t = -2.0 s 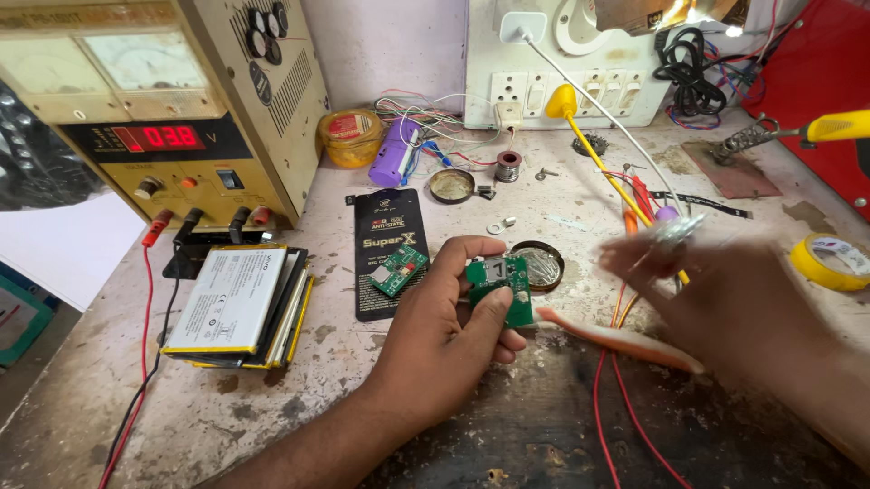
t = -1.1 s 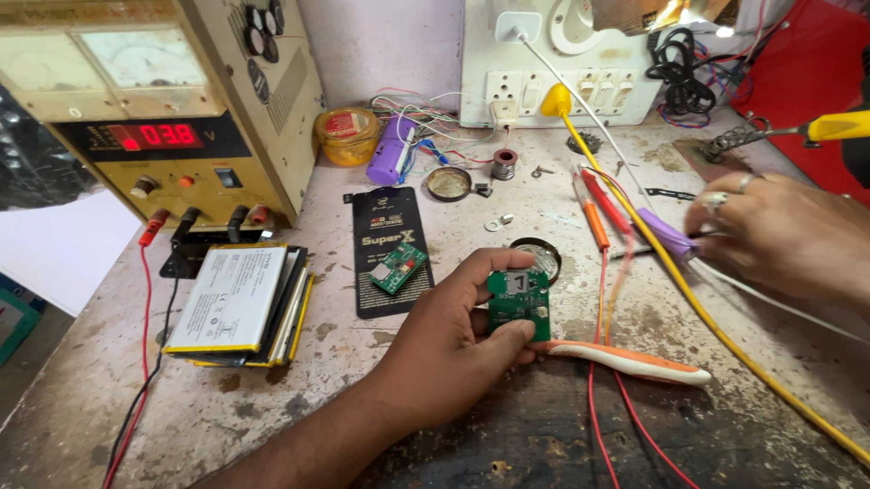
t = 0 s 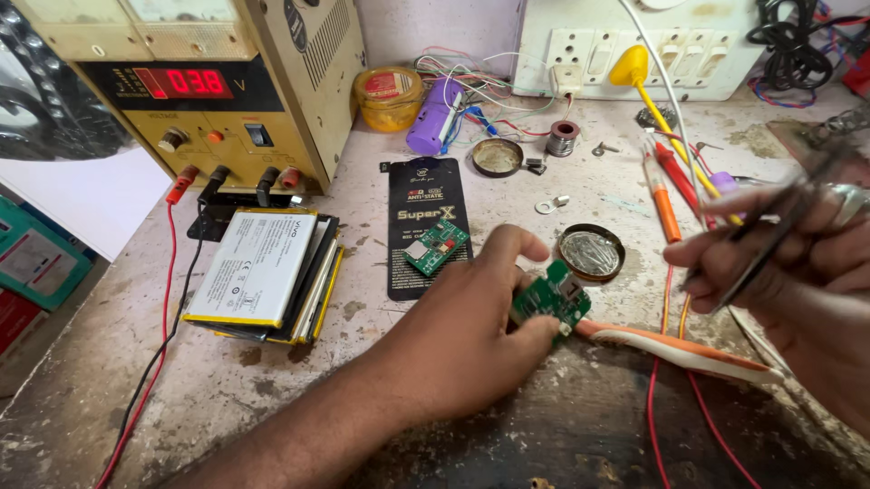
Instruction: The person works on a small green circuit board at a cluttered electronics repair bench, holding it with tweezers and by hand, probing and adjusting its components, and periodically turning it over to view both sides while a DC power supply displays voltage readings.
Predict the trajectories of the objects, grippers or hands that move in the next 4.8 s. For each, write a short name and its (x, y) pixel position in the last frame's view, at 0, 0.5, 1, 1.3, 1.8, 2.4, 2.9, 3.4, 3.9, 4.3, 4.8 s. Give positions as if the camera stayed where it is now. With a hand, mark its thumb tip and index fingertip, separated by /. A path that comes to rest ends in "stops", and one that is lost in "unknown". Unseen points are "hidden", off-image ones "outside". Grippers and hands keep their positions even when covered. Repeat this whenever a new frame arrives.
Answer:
black metal tweezers: (775, 228) (738, 283) (718, 310) (711, 313) (714, 316) (718, 323) (717, 320) (712, 314) (711, 334) (737, 289) (744, 290)
left hand: (549, 326)/(535, 255) (536, 307)/(563, 252) (535, 311)/(560, 265) (536, 313)/(565, 266) (538, 313)/(567, 269) (539, 314)/(566, 269) (536, 313)/(567, 268) (538, 311)/(566, 269) (548, 306)/(559, 275) (544, 306)/(568, 258) (545, 324)/(566, 238)
right hand: (732, 246)/(710, 206) (679, 274)/(667, 263) (652, 322)/(673, 303) (646, 321)/(654, 304) (659, 319)/(663, 304) (653, 328)/(653, 312) (656, 329)/(657, 311) (653, 319)/(651, 302) (658, 340)/(682, 329) (691, 298)/(683, 251) (675, 292)/(660, 267)

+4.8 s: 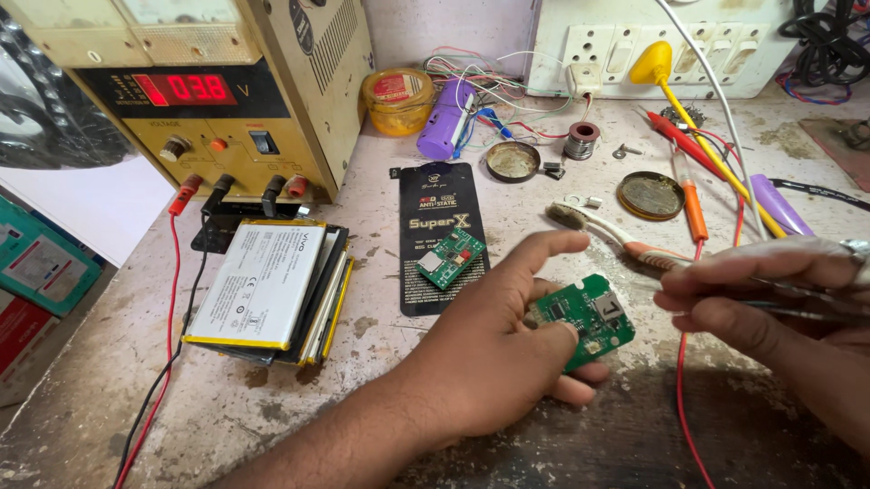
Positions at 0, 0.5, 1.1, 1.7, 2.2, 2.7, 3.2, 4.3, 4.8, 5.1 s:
black metal tweezers: (782, 302) (747, 323) (746, 361) (744, 376) (745, 376) (744, 379) (747, 373) stops
left hand: (568, 339)/(588, 246) (571, 348)/(592, 286) (585, 344)/(601, 284) stops
right hand: (703, 302)/(686, 275) (706, 335)/(730, 318) (683, 373)/(709, 366) (667, 388)/(681, 379) (676, 391)/(672, 382) (672, 385)/(675, 382) (673, 380)/(675, 367) (670, 380)/(677, 380) (679, 376)/(682, 366) (678, 379)/(681, 376)

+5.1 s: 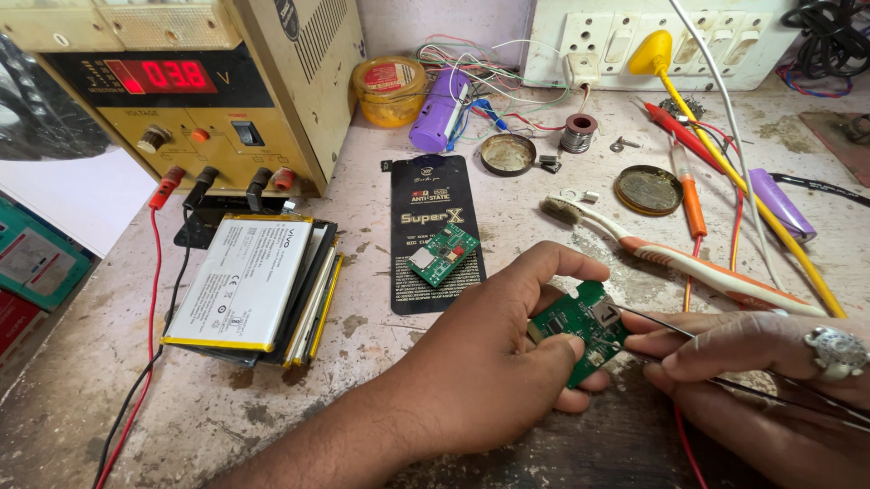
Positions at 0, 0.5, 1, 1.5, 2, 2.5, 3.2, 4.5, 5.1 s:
black metal tweezers: (745, 371) (744, 377) (743, 367) (745, 377) (745, 371) (748, 357) (753, 354) (731, 421) (725, 410)
left hand: (578, 344)/(600, 278) (578, 344)/(600, 278) (577, 344)/(598, 278) (577, 344)/(597, 280) (579, 343)/(599, 283) (580, 346)/(608, 287) (568, 343)/(576, 267) (582, 397)/(580, 307) (585, 400)/(587, 307)
right hand: (674, 378)/(677, 375) (668, 380)/(676, 380) (674, 376)/(678, 370) (670, 381)/(673, 375) (671, 382)/(674, 373) (677, 373)/(686, 353) (684, 353)/(662, 331) (648, 413)/(675, 400) (645, 402)/(670, 389)

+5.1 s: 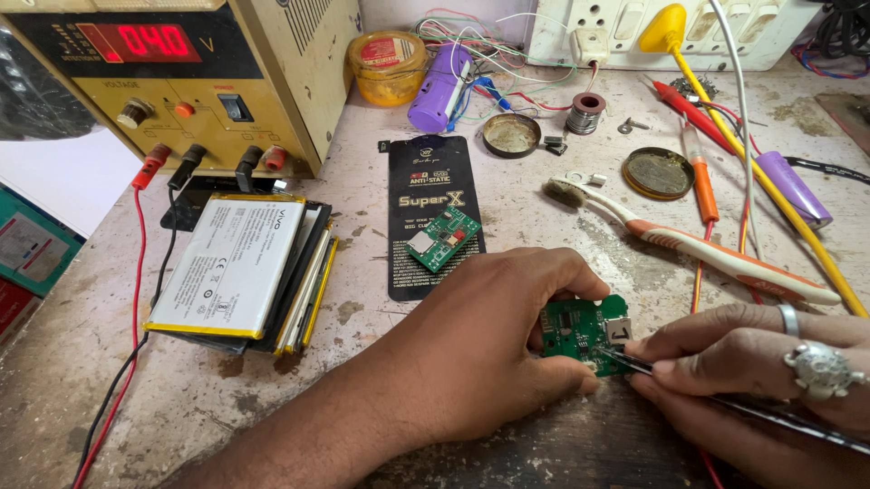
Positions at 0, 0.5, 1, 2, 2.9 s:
green circuit board with metal card slot: (587, 336) (587, 337) (586, 336) (561, 286) (572, 296)
black metal tweezers: (734, 401) (736, 410) (801, 380) (806, 285) (806, 285)
left hand: (589, 390)/(593, 294) (586, 388)/(592, 294) (585, 386)/(579, 300) (571, 303)/(586, 220) (563, 317)/(571, 237)
right hand: (650, 392)/(677, 379) (652, 393)/(686, 392) (678, 357)/(698, 335) (866, 134)/outside outside

